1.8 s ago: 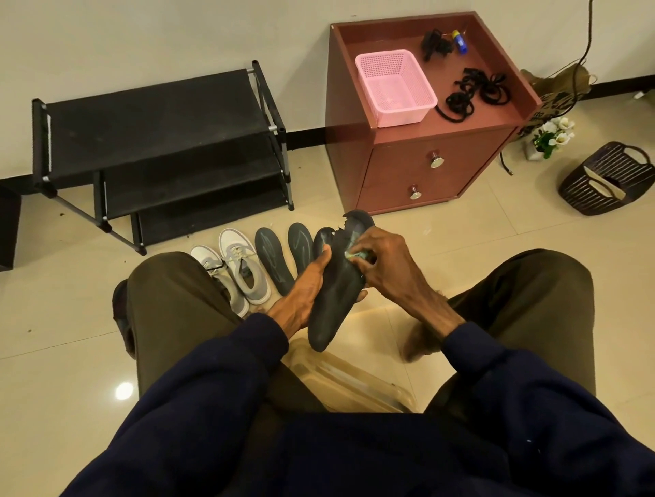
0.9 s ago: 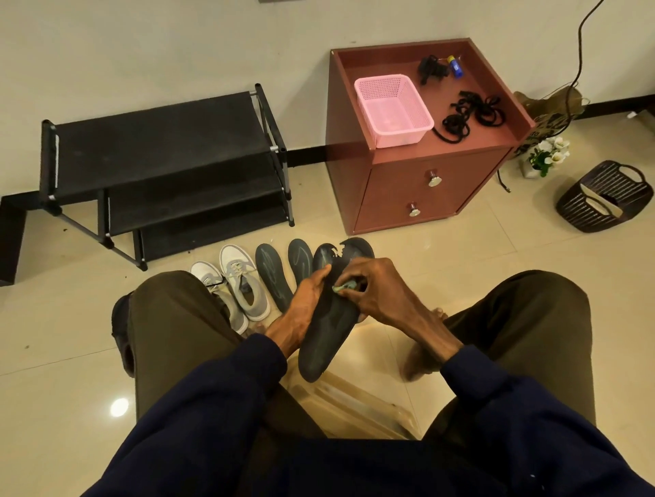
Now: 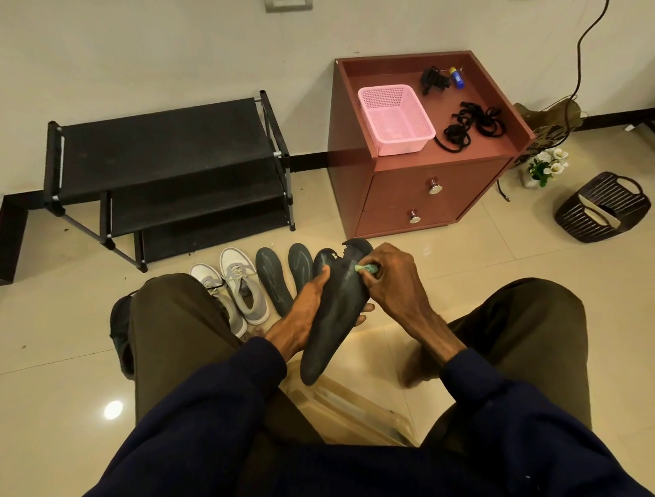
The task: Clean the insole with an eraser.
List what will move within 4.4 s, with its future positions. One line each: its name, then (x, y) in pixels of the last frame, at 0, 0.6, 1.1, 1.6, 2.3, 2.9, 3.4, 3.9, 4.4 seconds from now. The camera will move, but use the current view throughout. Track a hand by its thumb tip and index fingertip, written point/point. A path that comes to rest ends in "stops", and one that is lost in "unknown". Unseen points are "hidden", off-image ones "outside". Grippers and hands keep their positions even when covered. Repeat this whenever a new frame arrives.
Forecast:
small green eraser: (366, 268) (358, 273) (362, 276) (354, 276) (349, 285) (355, 278) (353, 282) (370, 267) (357, 288)
right hand: (359, 272)/(361, 266) (354, 276)/(353, 270) (351, 282)/(351, 277) (349, 278)/(347, 272) (349, 283)/(348, 279) (345, 288)/(346, 284) (347, 286)/(349, 281) (360, 274)/(361, 269) (351, 292)/(350, 287)

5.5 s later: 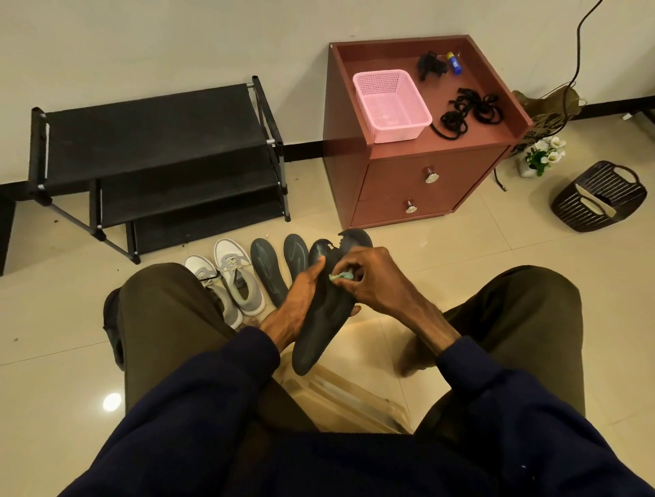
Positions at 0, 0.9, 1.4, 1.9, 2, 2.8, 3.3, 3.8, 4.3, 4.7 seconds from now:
dark insole with torn toe: (326, 304) (330, 296) (328, 296) (330, 299) (330, 300) (317, 302) (310, 303) (313, 302) (321, 300) (322, 301)
small green eraser: (343, 276) (354, 257) (353, 258) (361, 250) (363, 251) (335, 269) (326, 266) (339, 263) (337, 282) (357, 255)
left hand: (326, 258)/(349, 268) (319, 252)/(345, 267) (322, 254)/(343, 272) (326, 251)/(349, 273) (328, 253)/(352, 276) (313, 263)/(336, 270) (302, 265)/(326, 271) (307, 265)/(330, 274) (314, 262)/(336, 270) (321, 260)/(346, 277)
right hand: (338, 276)/(338, 270) (347, 258)/(350, 252) (351, 266)/(350, 247) (355, 251)/(357, 242) (356, 255)/(357, 243) (330, 273)/(332, 262) (318, 272)/(319, 262) (330, 271)/(331, 263) (332, 289)/(333, 281) (347, 260)/(350, 253)

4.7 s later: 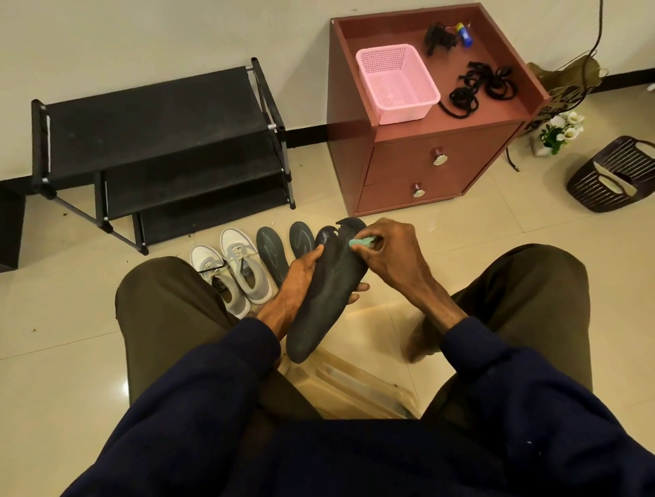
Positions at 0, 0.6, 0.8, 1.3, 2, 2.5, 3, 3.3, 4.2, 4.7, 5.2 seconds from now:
small green eraser: (362, 242) (361, 241) (341, 266) (343, 260) (339, 269) (343, 256) (363, 239) (344, 261) (370, 235) (358, 243) (339, 265)
left hand: (326, 247)/(352, 264) (323, 245)/(350, 261) (326, 251)/(346, 260) (320, 247)/(344, 257) (324, 251)/(345, 261) (323, 244)/(345, 257) (321, 243)/(346, 260) (322, 243)/(343, 259) (320, 240)/(347, 260) (326, 243)/(348, 260) (320, 243)/(342, 253)
right hand: (352, 247)/(355, 240) (353, 242)/(357, 234) (335, 271)/(335, 261) (340, 261)/(342, 254) (332, 276)/(332, 268) (341, 258)/(344, 250) (354, 245)/(360, 235) (342, 262)/(344, 254) (361, 237)/(367, 230) (343, 254)/(346, 245) (331, 274)/(331, 266)

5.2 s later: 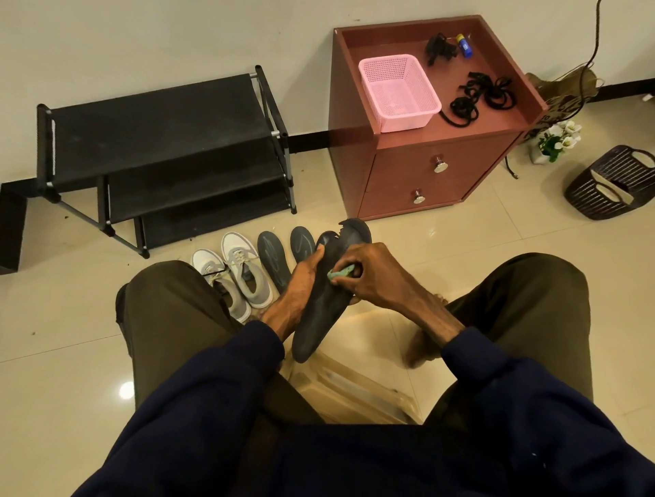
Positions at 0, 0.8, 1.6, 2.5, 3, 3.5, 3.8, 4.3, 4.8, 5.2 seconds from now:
dark insole with torn toe: (327, 291) (327, 286) (334, 265) (339, 257) (342, 262) (347, 272) (343, 276) (345, 280) stops
small green eraser: (342, 272) (338, 274) (335, 278) (342, 271) (365, 254) (374, 240) (365, 248) (380, 239) (366, 251) (366, 250)
left hand: (323, 250)/(345, 259) (322, 248)/(339, 256) (328, 248)/(343, 256) (332, 245)/(350, 255) (332, 246)/(348, 260) (343, 255)/(360, 267) stops
right hand: (334, 280)/(334, 272) (329, 281)/(331, 273) (327, 285)/(327, 275) (340, 271)/(342, 263) (360, 260)/(366, 250) (362, 248)/(364, 238) (360, 255)/(359, 243) (370, 245)/(373, 237) (357, 257)/(360, 248) (359, 253)/(362, 246)

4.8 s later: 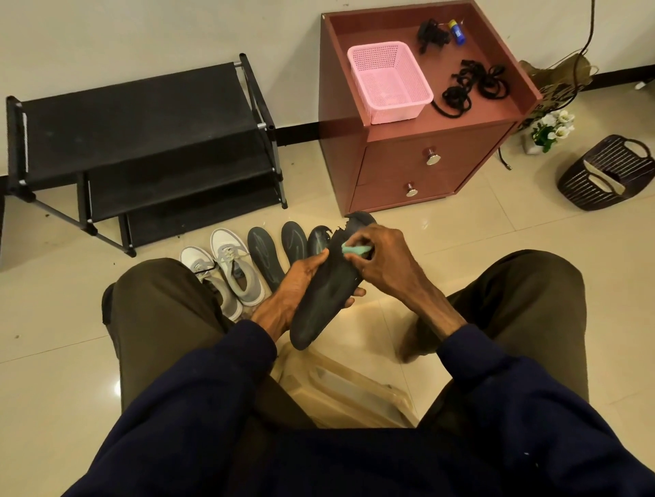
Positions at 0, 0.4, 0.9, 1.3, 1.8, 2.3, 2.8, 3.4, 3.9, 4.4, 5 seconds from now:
small green eraser: (356, 249) (357, 248) (341, 267) (343, 266) (355, 248) (365, 242) (348, 252) (362, 244) (347, 261) (346, 254) (362, 243)
right hand: (347, 256)/(350, 246) (349, 252)/(352, 244) (336, 267)/(336, 259) (337, 268)/(337, 260) (345, 253)/(349, 244) (351, 247)/(355, 238) (341, 256)/(342, 246) (353, 246)/(358, 239) (336, 270)/(336, 262) (336, 258)/(339, 252) (351, 246)/(356, 239)

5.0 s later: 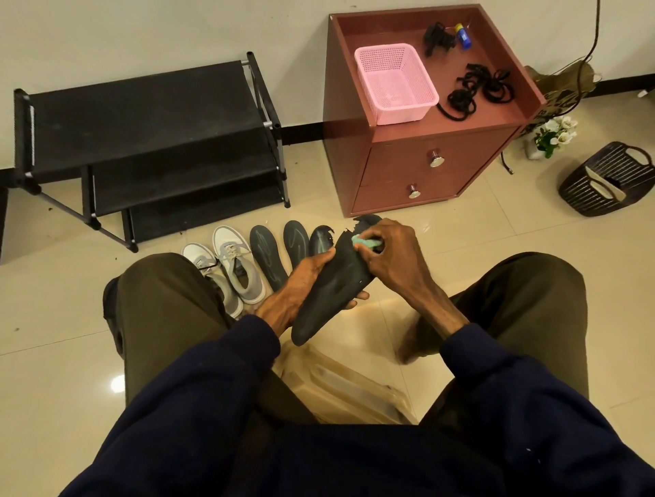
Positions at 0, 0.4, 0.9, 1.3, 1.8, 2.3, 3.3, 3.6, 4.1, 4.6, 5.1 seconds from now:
dark insole with torn toe: (337, 281) (334, 275) (332, 269) (331, 262) (330, 259) (332, 256) (341, 238) (341, 238) (338, 234) (342, 233) (347, 234)
small green eraser: (366, 242) (360, 247) (351, 260) (352, 259) (340, 266) (341, 261) (341, 257) (323, 282) (330, 279) (346, 261) (326, 271)
left hand: (337, 251)/(353, 268) (329, 249)/(346, 262) (325, 242)/(343, 254) (321, 239)/(336, 250) (322, 245)/(337, 252) (325, 244)/(343, 252) (325, 243)/(342, 248) (323, 245)/(337, 252) (323, 244)/(335, 249) (323, 246)/(337, 249) (327, 248)/(339, 256)
right hand: (355, 244)/(360, 238) (350, 251)/(355, 243) (338, 269)/(340, 262) (341, 272)/(344, 261) (332, 274)/(333, 264) (335, 263)/(338, 254) (335, 262)/(338, 252) (315, 288)/(313, 277) (327, 281)/(328, 270) (340, 273)/(342, 258) (316, 279)/(314, 268)

